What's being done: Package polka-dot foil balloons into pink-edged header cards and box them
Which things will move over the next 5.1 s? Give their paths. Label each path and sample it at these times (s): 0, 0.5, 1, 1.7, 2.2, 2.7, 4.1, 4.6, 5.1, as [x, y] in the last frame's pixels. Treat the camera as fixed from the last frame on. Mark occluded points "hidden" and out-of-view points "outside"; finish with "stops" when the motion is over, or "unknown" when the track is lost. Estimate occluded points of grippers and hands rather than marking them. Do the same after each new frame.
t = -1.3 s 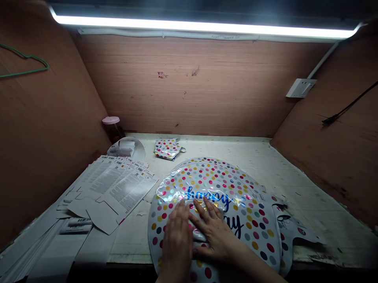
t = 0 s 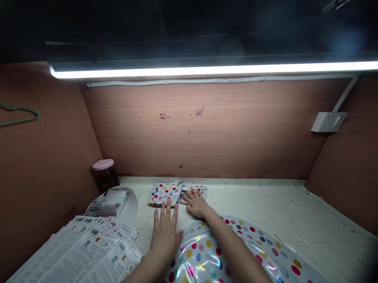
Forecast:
polka-dot happy birthday foil balloon: [236, 263] [236, 263] outside outside outside outside [227, 241] [216, 237] outside

